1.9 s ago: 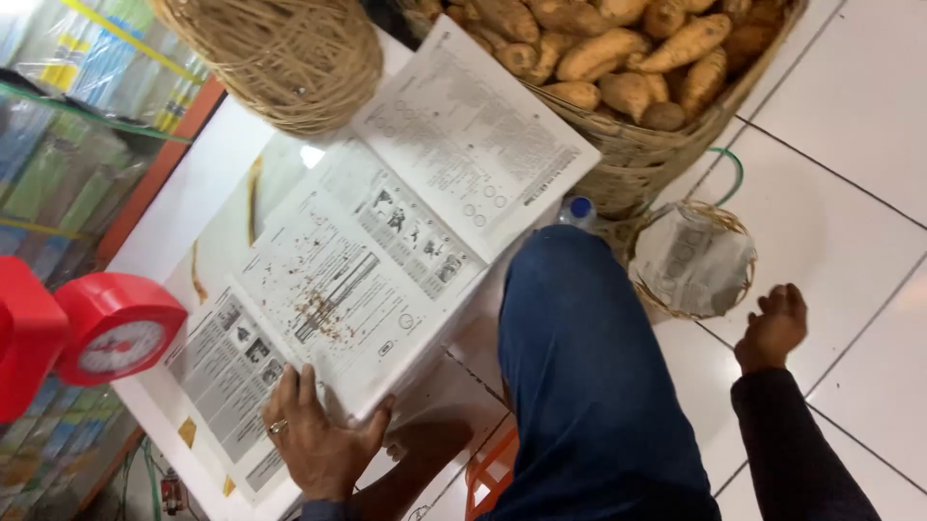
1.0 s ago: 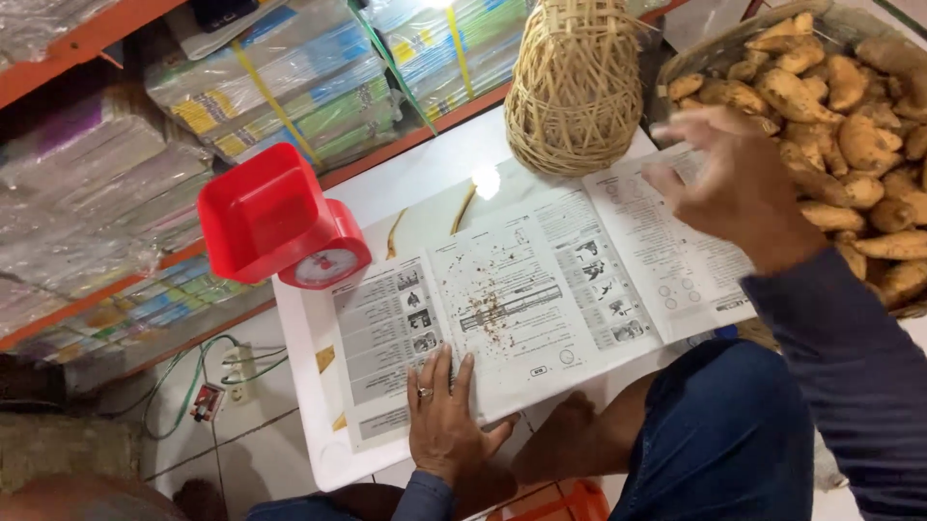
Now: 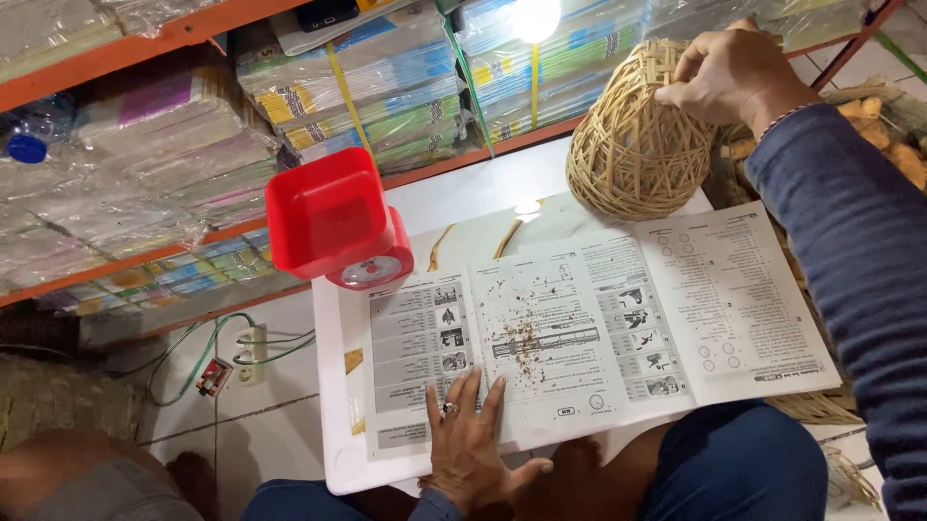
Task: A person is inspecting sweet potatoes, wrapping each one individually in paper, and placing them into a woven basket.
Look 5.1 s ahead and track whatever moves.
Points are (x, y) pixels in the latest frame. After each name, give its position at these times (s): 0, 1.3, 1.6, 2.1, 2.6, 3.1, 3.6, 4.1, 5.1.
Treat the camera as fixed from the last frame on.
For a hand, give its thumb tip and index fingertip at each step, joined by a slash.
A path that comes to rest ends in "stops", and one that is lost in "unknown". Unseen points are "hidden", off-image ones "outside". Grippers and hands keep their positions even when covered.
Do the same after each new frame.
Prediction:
small woven bamboo basket: (646, 116) (650, 120) (647, 122) (641, 120) (645, 110) (645, 110) (639, 112) (635, 115) (751, 122)
left hand: (553, 464)/(501, 374) (593, 205)/(571, 193) (591, 197)/(572, 195) (589, 196)/(579, 200) (590, 194)/(584, 199) (596, 201)/(595, 202) (592, 197)/(600, 204) (593, 195)/(600, 202) (620, 251)/(598, 183)
right hand: (657, 95)/(680, 87) (667, 92)/(678, 42) (665, 92)/(671, 47) (655, 97)/(665, 44) (644, 130)/(654, 139) (635, 132)/(641, 127) (651, 87)/(650, 59) (634, 80)/(643, 88) (837, 230)/(843, 231)

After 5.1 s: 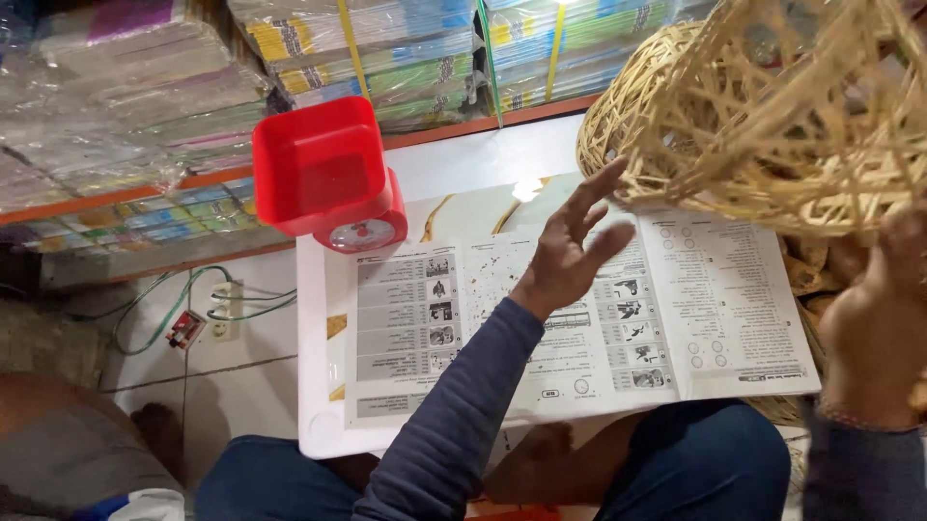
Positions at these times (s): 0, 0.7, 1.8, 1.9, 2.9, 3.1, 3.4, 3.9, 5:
small woven bamboo basket: (789, 116) (683, 267) (619, 211) (585, 195) (515, 163) stops
printed paper sheet with soil crumbs: (466, 321) (466, 321) (466, 321) (466, 321) (466, 321) (466, 321) (469, 332) (473, 361) (483, 373)
left hand: (635, 239)/(620, 164) (569, 325)/(590, 300) (465, 397)/(438, 352) (466, 398)/(440, 353) (384, 366)/(349, 347) (383, 361)/(348, 345) (382, 360)/(371, 353) (376, 384)/(357, 364) (397, 382)/(398, 404)
right hand: (860, 240)/(865, 242) (755, 302)/(738, 274) (702, 239)/(691, 235) (671, 221)/(658, 207) (575, 321)/(595, 297) (568, 319)/(593, 299) (567, 314)/(574, 303) (558, 446)/(555, 445) (549, 385)/(545, 357)

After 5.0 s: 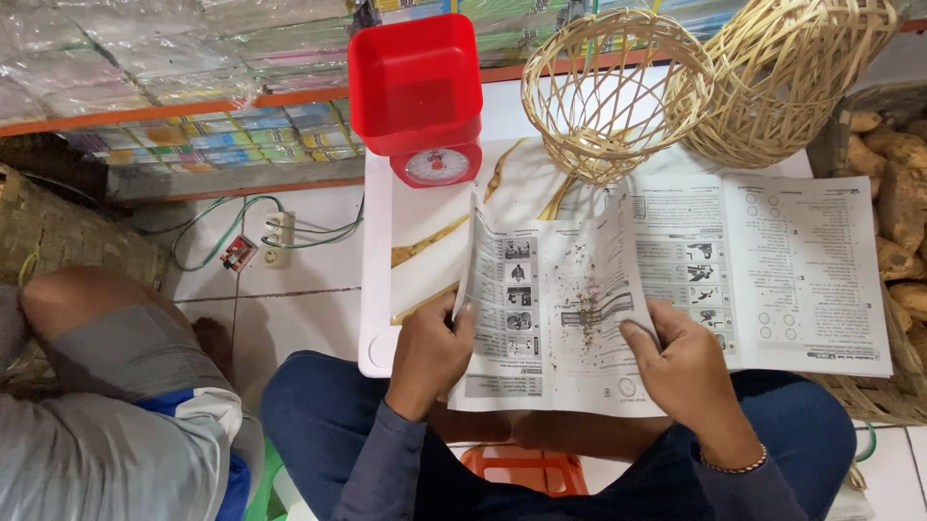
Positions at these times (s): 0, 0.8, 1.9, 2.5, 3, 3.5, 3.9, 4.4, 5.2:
printed paper sheet with soil crumbs: (553, 307) (556, 294) (549, 294) (545, 309) (547, 304) (536, 294) (521, 291) stops
left hand: (473, 303)/(469, 325) (438, 299)/(422, 324) (426, 292)/(433, 279) (413, 294)/(424, 290) (405, 293)/(426, 292) (411, 290)/(416, 273) (406, 296)/(391, 279) (455, 307)/(447, 284) (484, 330)/(470, 289)
right hand: (626, 324)/(620, 298) (681, 314)/(671, 298) (659, 274)/(656, 271) (657, 273)/(656, 267) (657, 272)/(662, 260) (649, 272)/(651, 264) (646, 275)/(656, 250) (648, 202)/(695, 149) (591, 158)/(597, 123)

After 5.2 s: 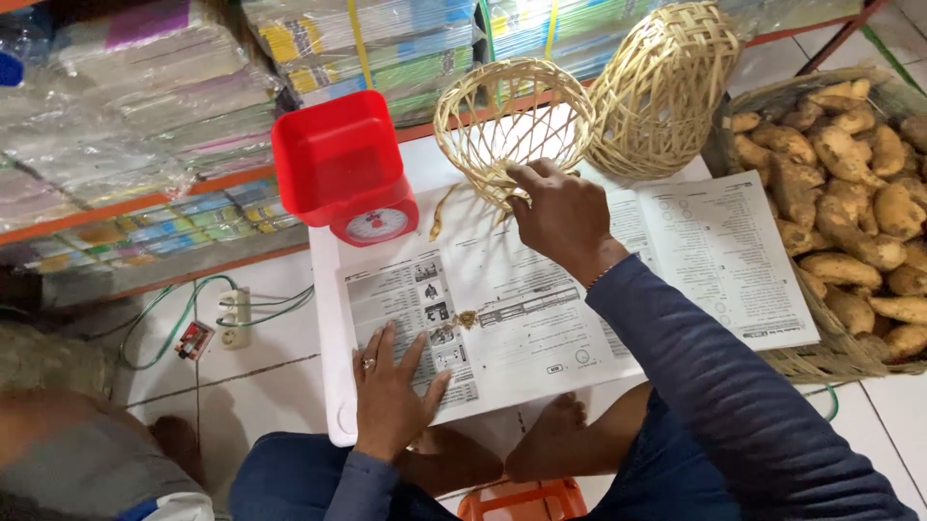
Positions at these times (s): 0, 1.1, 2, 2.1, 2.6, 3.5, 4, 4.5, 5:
printed workbook paper sheet: (688, 266) (688, 266) (690, 270) (689, 269) (691, 269) (739, 244) (723, 243) (711, 243) (719, 240)
left hand: (447, 372)/(427, 335) (597, 395)/(598, 366) (595, 403)/(594, 373) (595, 404)/(593, 373) (595, 404)/(593, 372) (742, 292)/(712, 295) (700, 294)/(691, 300) (696, 290)/(700, 301) (709, 298)/(718, 293)
right hand: (509, 197)/(508, 166) (804, 319)/(824, 322) (800, 327)/(809, 316) (800, 327)/(809, 316) (800, 326)/(807, 316) (732, 294)/(756, 273) (707, 313)/(732, 286) (695, 313)/(714, 285) (734, 307)/(733, 283)

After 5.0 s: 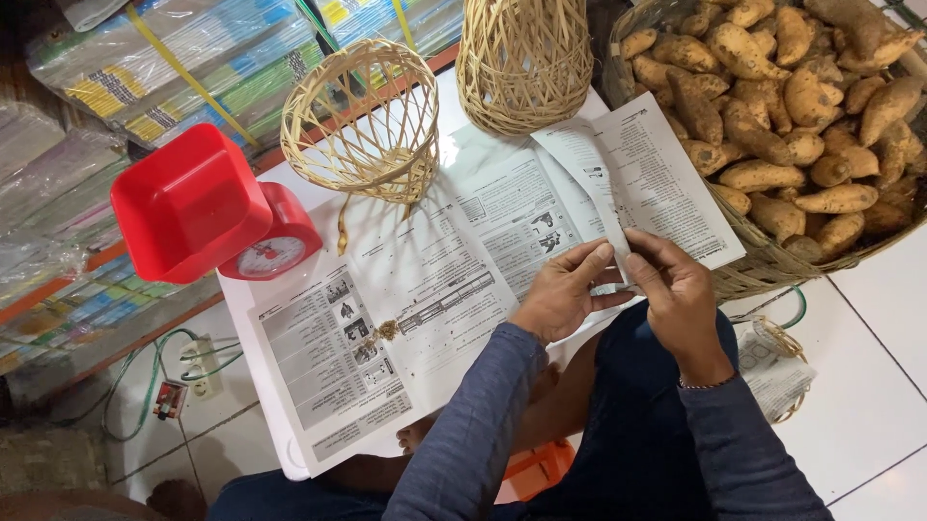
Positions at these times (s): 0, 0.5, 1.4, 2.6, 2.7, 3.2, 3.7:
right hand: (633, 255)/(629, 229) (650, 251)/(642, 225) (650, 253)/(642, 228) (634, 261)/(647, 215) (645, 262)/(647, 213) (652, 260)/(642, 225) (663, 250)/(679, 196)

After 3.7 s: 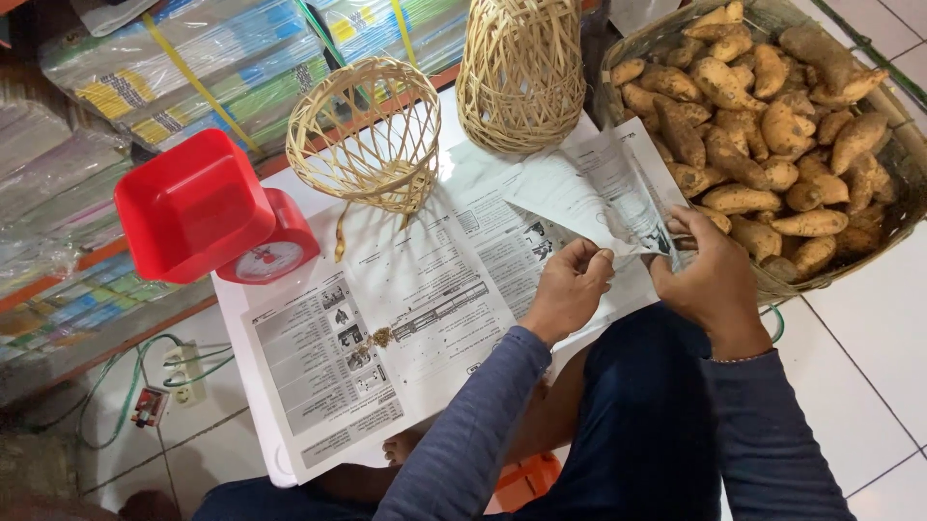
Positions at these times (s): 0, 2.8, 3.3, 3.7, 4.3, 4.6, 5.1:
small woven bamboo basket: (365, 136) (339, 311) (303, 349) (363, 294) (351, 285) (369, 270) (363, 285)
printed workbook paper sheet: (568, 210) (643, 272) (437, 273) (375, 275) (395, 269) (390, 264) (404, 277)
left hand: (610, 254)/(613, 262) (353, 383)/(368, 331) (332, 335)/(296, 305) (316, 326)/(285, 304) (293, 315)/(318, 300) (333, 313)/(324, 296) (325, 331)/(304, 318)
right hand: (650, 262)/(666, 212) (674, 114)/(681, 103) (443, 130)/(460, 114) (420, 329)/(403, 277) (451, 321)/(419, 284) (442, 295)/(430, 221) (493, 227)/(477, 216)

